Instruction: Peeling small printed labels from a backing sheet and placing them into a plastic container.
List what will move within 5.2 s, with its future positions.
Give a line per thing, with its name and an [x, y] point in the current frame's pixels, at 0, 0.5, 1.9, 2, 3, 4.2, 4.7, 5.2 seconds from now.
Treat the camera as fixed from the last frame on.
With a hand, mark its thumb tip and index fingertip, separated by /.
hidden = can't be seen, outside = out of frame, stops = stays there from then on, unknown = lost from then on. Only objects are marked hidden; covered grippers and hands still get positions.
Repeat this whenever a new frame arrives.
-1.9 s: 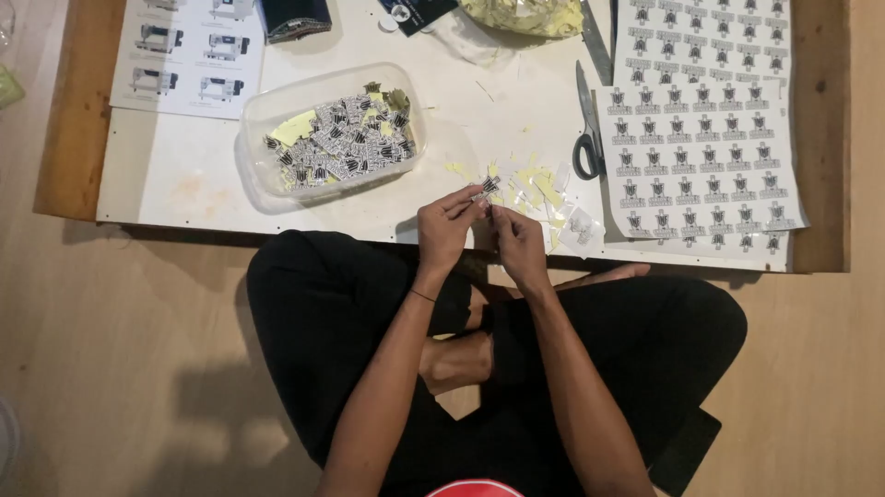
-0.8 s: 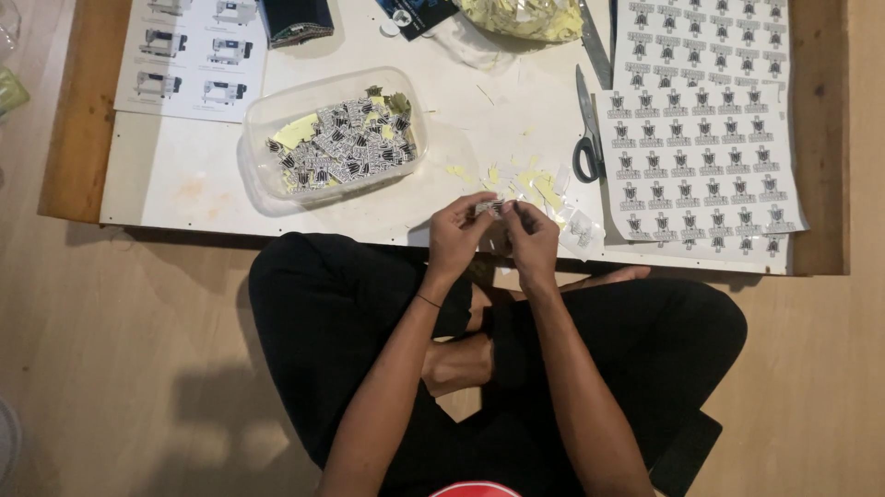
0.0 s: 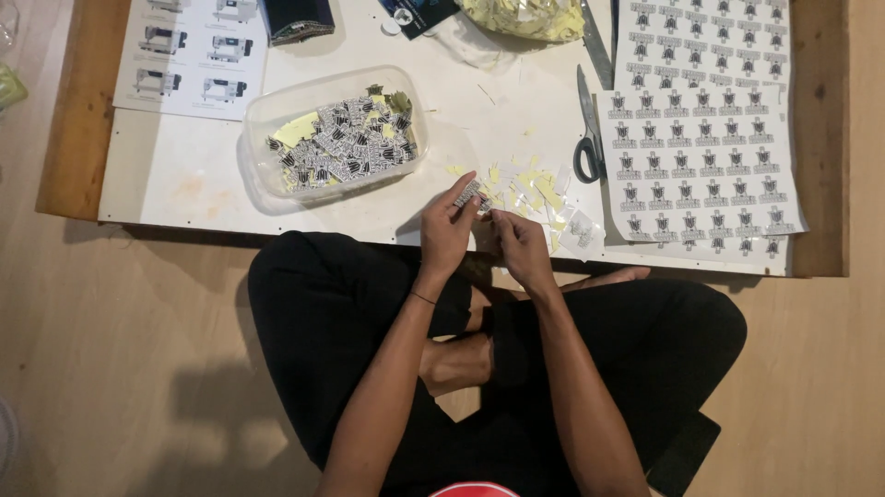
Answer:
left hand: [476, 196]/[472, 165] [474, 197]/[465, 182] [476, 195]/[467, 187] [476, 195]/[470, 186] stops
right hand: [495, 214]/[486, 243] [501, 208]/[484, 229] [500, 207]/[486, 230] [499, 210]/[484, 225] [498, 226]/[481, 225] [500, 222]/[485, 219] [499, 221]/[490, 238] [498, 219]/[489, 241]

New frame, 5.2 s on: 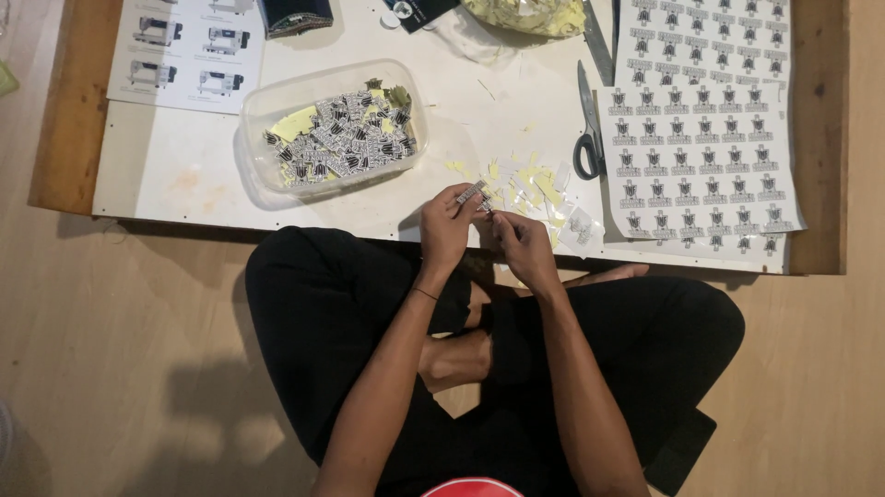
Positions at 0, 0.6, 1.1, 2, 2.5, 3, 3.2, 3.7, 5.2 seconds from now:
right hand: [498, 217]/[488, 239] [501, 222]/[484, 219] [499, 223]/[483, 217] [499, 220]/[485, 232] [496, 215]/[485, 236] [494, 213]/[487, 240] [493, 212]/[488, 238] [493, 217]/[485, 216] [493, 217]/[493, 215]

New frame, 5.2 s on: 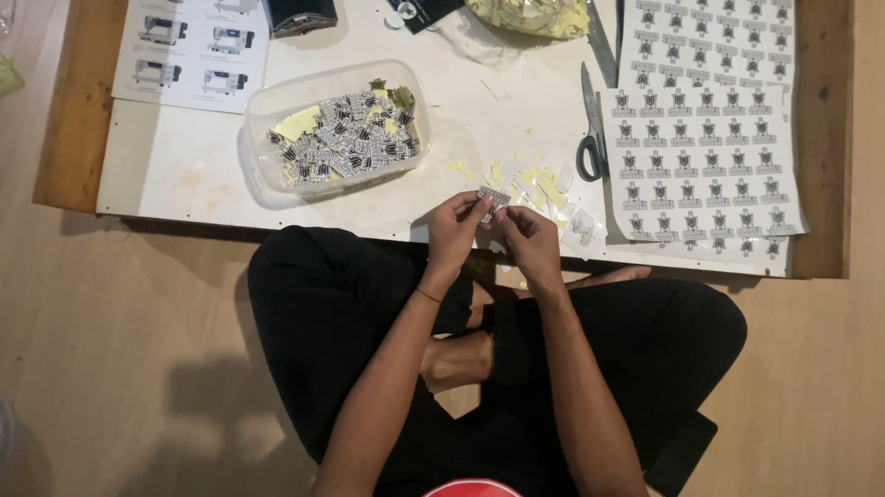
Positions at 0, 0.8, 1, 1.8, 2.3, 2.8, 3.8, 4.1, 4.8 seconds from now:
right hand: [495, 219]/[494, 217] [509, 214]/[499, 202] [506, 213]/[499, 198] [509, 213]/[501, 200] [514, 207]/[508, 197] [512, 210]/[496, 212] [496, 220]/[496, 216] [503, 213]/[497, 212] [497, 213]/[484, 231]

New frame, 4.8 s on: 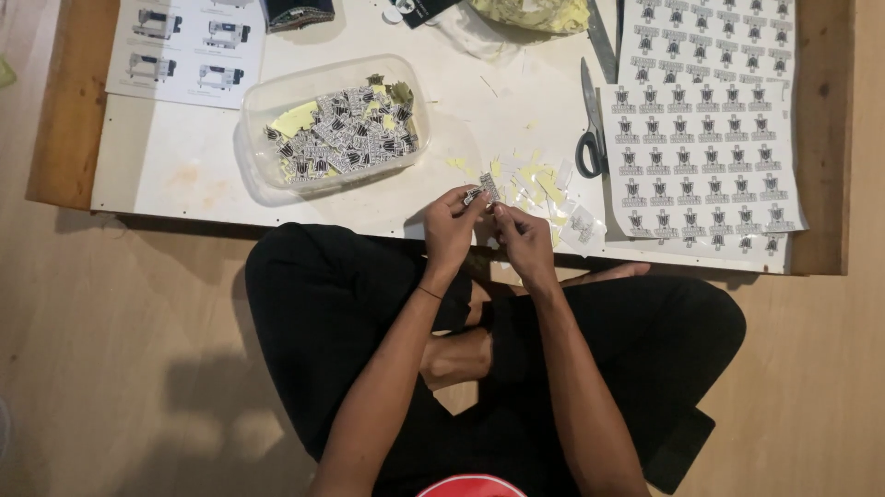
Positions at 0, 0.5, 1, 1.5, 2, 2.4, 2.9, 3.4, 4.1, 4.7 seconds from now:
small printed logo label: [483, 189] [483, 191] [485, 194] [486, 196] [486, 197] [486, 194] [500, 203] stops
small dark snips: [492, 207] [494, 207] [495, 211] [493, 212] [493, 213] [495, 212] [513, 208] [532, 203] hidden hidden
left hand: [486, 194]/[482, 189] [488, 195]/[483, 191] [484, 193]/[481, 184] [487, 196]/[483, 185] [487, 197]/[485, 187] [488, 195]/[485, 187] [501, 209]/[497, 202] [497, 199]/[491, 196] [491, 203]/[497, 192] [497, 207]/[500, 194]
right hand: [496, 208]/[484, 226] [497, 209]/[488, 236] [500, 213]/[490, 230] [498, 213]/[491, 237] [495, 215]/[495, 244] [503, 213]/[492, 226] [519, 202]/[515, 204] [523, 201]/[518, 208] [525, 199]/[510, 222] [522, 195]/[511, 224]

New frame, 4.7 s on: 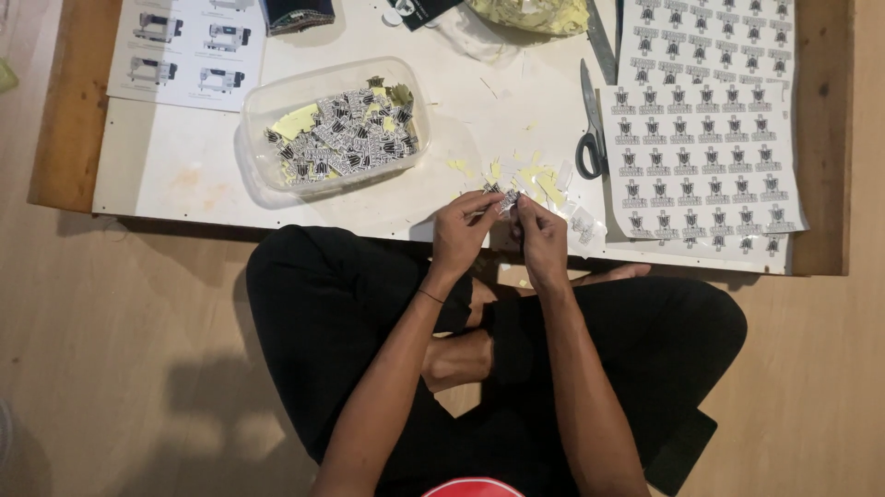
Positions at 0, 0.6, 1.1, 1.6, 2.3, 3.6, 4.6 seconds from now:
small printed logo label: [502, 199] [500, 197] [496, 198] [485, 201] [396, 139] hidden hidden
small dark snips: hidden [528, 201] [526, 204] [523, 220] [424, 145] [575, 252] [556, 237]
rectangular printed logo label: [584, 228] [584, 228] [584, 228] [584, 228] [584, 228] [567, 264] [513, 224]
left hand: [498, 207]/[500, 194] [498, 207]/[492, 182] [490, 195]/[490, 186] [481, 189]/[484, 191] [491, 217]/[501, 218] [516, 253]/[517, 255] [485, 222]/[473, 209]
right hand: [522, 196]/[512, 225] [514, 201]/[511, 203] [509, 207]/[508, 208] [499, 215]/[502, 210] [408, 147]/[408, 134] [560, 273]/[568, 250] [527, 228]/[527, 224]

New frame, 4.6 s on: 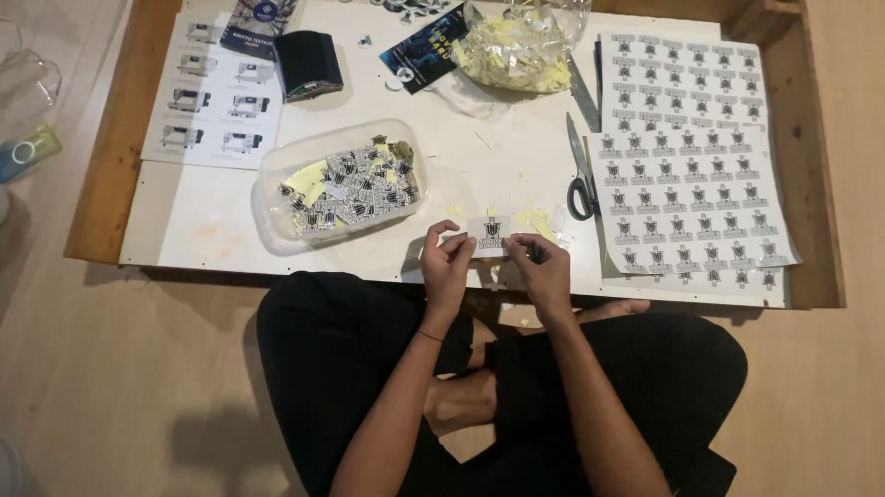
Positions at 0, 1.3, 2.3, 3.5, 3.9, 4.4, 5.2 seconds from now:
small dark snips: [534, 251] [526, 253] [520, 246] [484, 242] [480, 247] [482, 253] [481, 255]
rectangular printed logo label: [489, 236] [491, 238] [479, 238] [465, 223] stops
left hand: [469, 241]/[459, 230] [481, 244]/[479, 236] [474, 243]/[469, 215] [468, 234]/[462, 222] [470, 233]/[468, 230] stops
right hand: [507, 244]/[507, 241] [511, 243]/[503, 252] [497, 249]/[497, 254] [486, 255]/[475, 250] [484, 255]/[478, 246] [485, 251]/[470, 261] [486, 254]/[473, 256]

